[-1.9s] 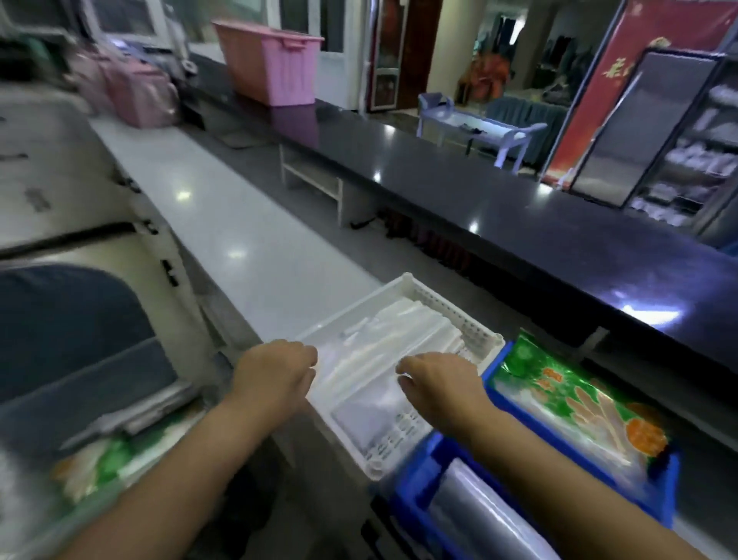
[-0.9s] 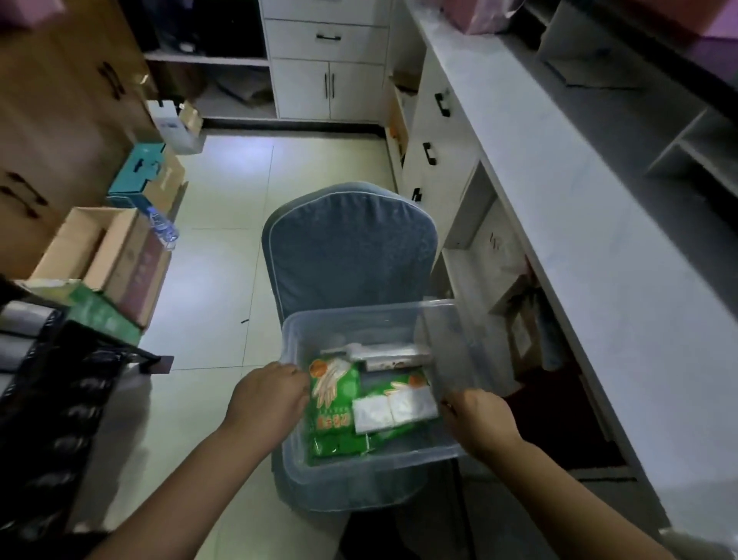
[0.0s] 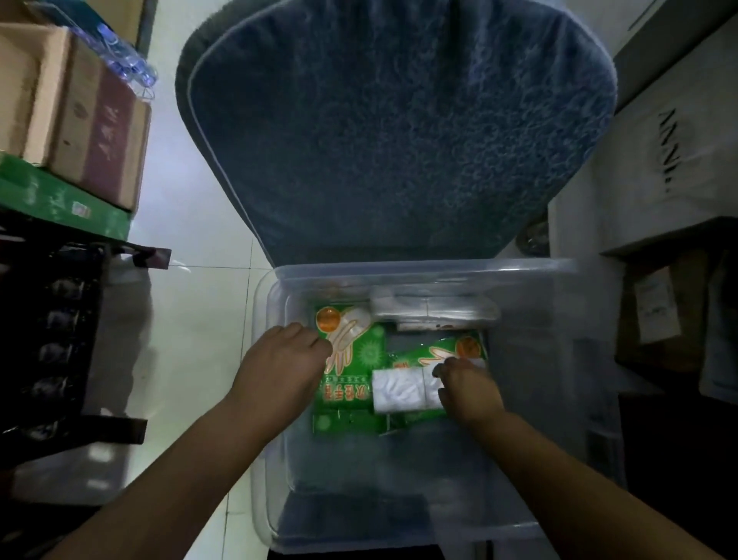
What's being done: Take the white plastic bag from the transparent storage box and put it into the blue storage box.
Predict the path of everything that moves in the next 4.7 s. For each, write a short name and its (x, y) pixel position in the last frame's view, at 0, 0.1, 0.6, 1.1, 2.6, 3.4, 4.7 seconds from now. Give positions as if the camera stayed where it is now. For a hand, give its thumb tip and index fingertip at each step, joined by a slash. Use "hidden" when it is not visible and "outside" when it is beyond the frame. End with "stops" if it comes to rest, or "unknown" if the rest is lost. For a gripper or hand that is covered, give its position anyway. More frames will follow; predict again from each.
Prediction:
folded white plastic bag bundle: (417, 388) (419, 388) (416, 398) (389, 336) (528, 321) hidden hidden
folded translucent white plastic bag bundle: (432, 308) (432, 308) (432, 308) (432, 308) (607, 468) hidden hidden
left hand: (294, 386)/(306, 375) (300, 381)/(313, 371) (328, 412)/(334, 399) (377, 367)/(372, 352) (477, 427)/(502, 429) unknown
right hand: (443, 384)/(434, 371) (434, 384)/(423, 360) (430, 402)/(437, 395) (412, 326)/(404, 347) (614, 498)/(663, 469) unknown

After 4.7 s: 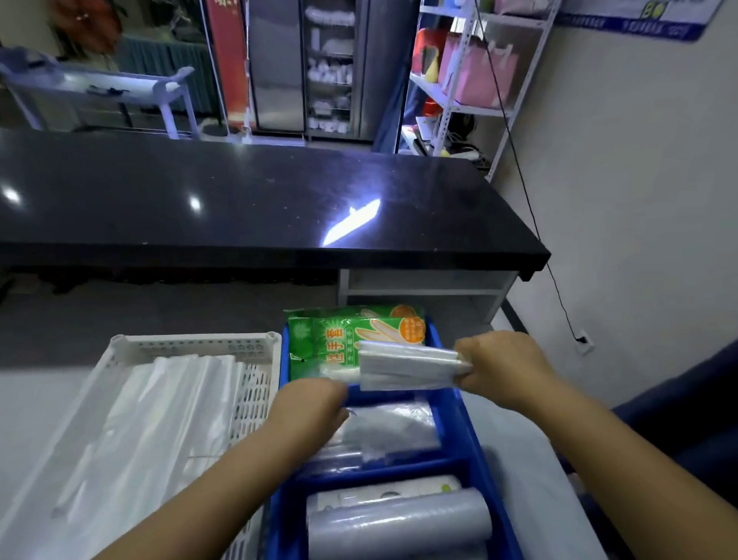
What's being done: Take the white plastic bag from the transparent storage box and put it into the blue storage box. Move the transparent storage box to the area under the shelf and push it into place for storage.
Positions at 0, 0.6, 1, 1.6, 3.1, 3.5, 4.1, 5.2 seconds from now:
folded white plastic bag bundle: (417, 371) (415, 341) (348, 381) (357, 427) (375, 409) (369, 416) stops
folded translucent white plastic bag bundle: (417, 358) (418, 328) (347, 367) (355, 413) (374, 397) (368, 403) stops
left hand: (346, 403)/(337, 395) (357, 432)/(353, 419) (355, 449)/(353, 439) (360, 454)/(361, 446) (335, 437)/(347, 415) (309, 441)/(312, 423) outside unknown
right hand: (451, 374)/(455, 359) (432, 353)/(441, 339) (381, 378)/(394, 371) (388, 433)/(391, 420) (418, 417)/(411, 409) (410, 407)/(413, 404) outside outside

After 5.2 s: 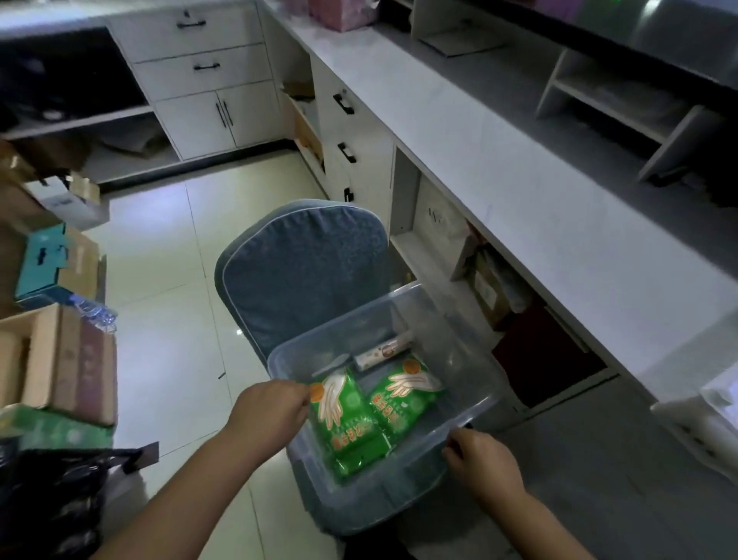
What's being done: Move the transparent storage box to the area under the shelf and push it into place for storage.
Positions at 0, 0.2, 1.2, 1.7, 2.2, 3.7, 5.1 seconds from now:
transparent storage box: (381, 393) (386, 403) (373, 436) (373, 515) outside outside outside
left hand: (305, 400)/(304, 403) (300, 362)/(301, 365) (347, 317)/(345, 313) (367, 382)/(371, 376) outside unknown
right hand: (445, 443)/(450, 452) (436, 416)/(441, 428) (404, 439)/(406, 445) outside outside unknown

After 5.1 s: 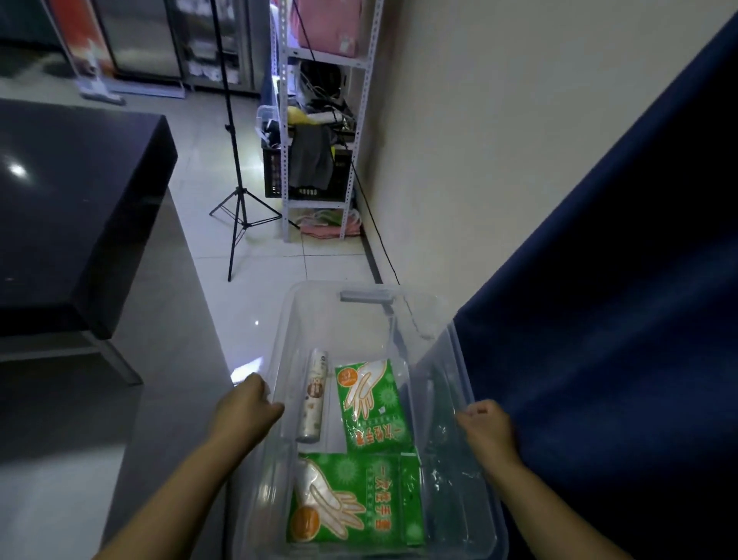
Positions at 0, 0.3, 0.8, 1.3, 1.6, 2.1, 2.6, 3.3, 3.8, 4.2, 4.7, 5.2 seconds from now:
transparent storage box: (369, 427) (348, 339) (319, 239) (267, 178) (240, 163) (165, 134) (68, 106) (41, 65) (54, 37) (76, 25) (149, 42) (193, 79)
left hand: (278, 406)/(265, 401) (269, 334)/(258, 330) (257, 251)/(250, 245) (208, 183)/(202, 182) (183, 175)/(176, 172) (124, 156)/(116, 154) (11, 123)/(3, 119) outside outside (36, 12)/(32, 10) (126, 30)/(122, 28) (177, 74)/(174, 70)
right hand: (459, 420)/(465, 421) (417, 328)/(423, 325) (369, 228)/(371, 226) (312, 165)/(315, 163) (276, 146)/(278, 145) (187, 113)/(190, 110) (102, 90)/(106, 89) (90, 64)/(93, 64) (98, 41)/(98, 39) (116, 33)/(115, 33) (175, 51)/(174, 50) (212, 87)/(212, 86)

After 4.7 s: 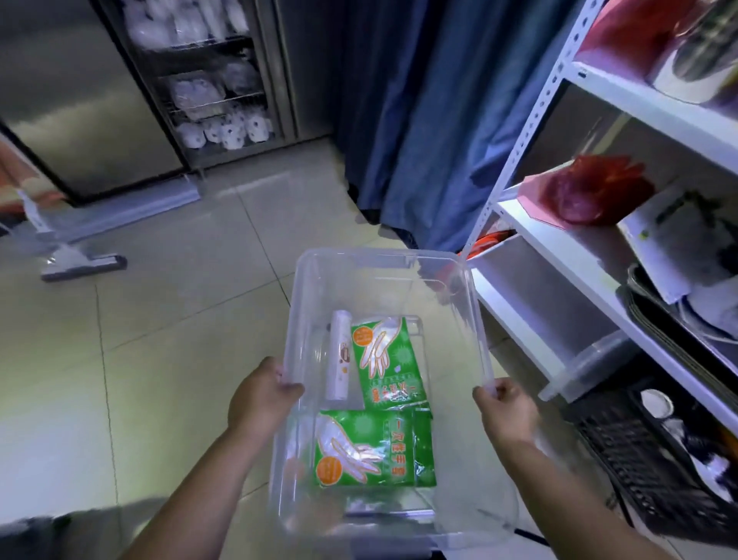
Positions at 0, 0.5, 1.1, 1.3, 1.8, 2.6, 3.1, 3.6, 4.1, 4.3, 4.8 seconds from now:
transparent storage box: (392, 398) (409, 332) (414, 342) stops
transparent box lid: (594, 364) (594, 364) (594, 364) (594, 364) (594, 364) (574, 361) (491, 339) (431, 350) (417, 351) stops
left hand: (297, 384)/(282, 379) (352, 320)/(344, 315) (376, 332)/(369, 327) (381, 331)/(374, 327) (383, 327)/(383, 324) (466, 329)/(474, 328) (462, 322)/(459, 315) (392, 322)/(391, 320) (376, 339)/(372, 344) (375, 341)/(368, 346) (372, 349)/(370, 352)
right hand: (479, 393)/(483, 397) (468, 340)/(472, 341) (452, 356)/(457, 358) (455, 357)/(459, 360) (473, 358)/(478, 355) (562, 331)/(564, 342) (460, 344)/(467, 347) (461, 383)/(461, 388) (454, 370)/(460, 377) (453, 371)/(457, 378) (450, 382)/(456, 387)

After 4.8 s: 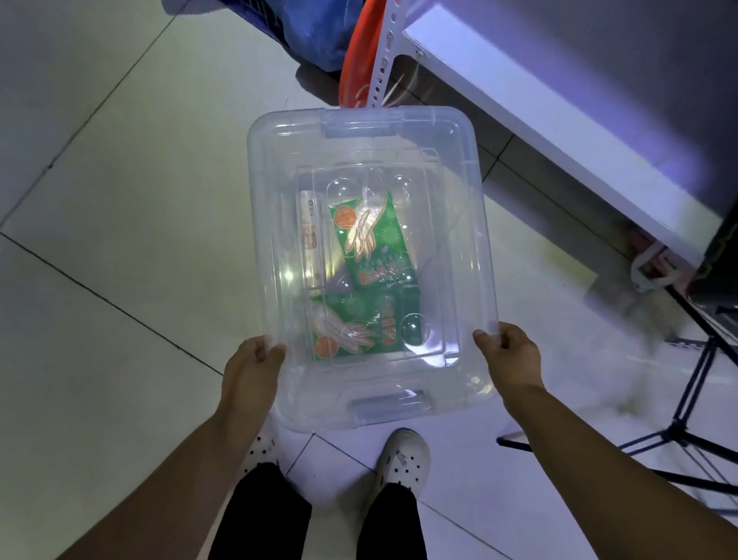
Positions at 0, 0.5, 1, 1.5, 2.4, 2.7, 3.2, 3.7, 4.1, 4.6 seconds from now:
transparent storage box: (372, 271) (362, 250) (366, 248) (367, 249) (413, 279) (401, 279) (400, 277) (394, 279) (416, 316) (715, 324)
transparent box lid: (372, 266) (364, 246) (372, 244) (370, 246) (415, 271) (403, 273) (401, 270) (396, 272) (424, 312) outside
left hand: (281, 346)/(279, 354) (311, 350)/(273, 335) (367, 371)/(373, 307) (372, 370)/(373, 306) (285, 239)/(254, 210) (285, 223)/(261, 220) (273, 217)/(257, 200) (301, 321)/(279, 333) (290, 333)/(272, 343) (481, 191)/(443, 157)
right hand: (479, 330)/(488, 326) (490, 280)/(499, 276) (415, 369)/(422, 371) (415, 371)/(422, 384) (371, 289)/(377, 246) (367, 285)/(371, 238) (385, 281)/(381, 240) (512, 238)/(530, 225) (563, 305)/(577, 309) outside

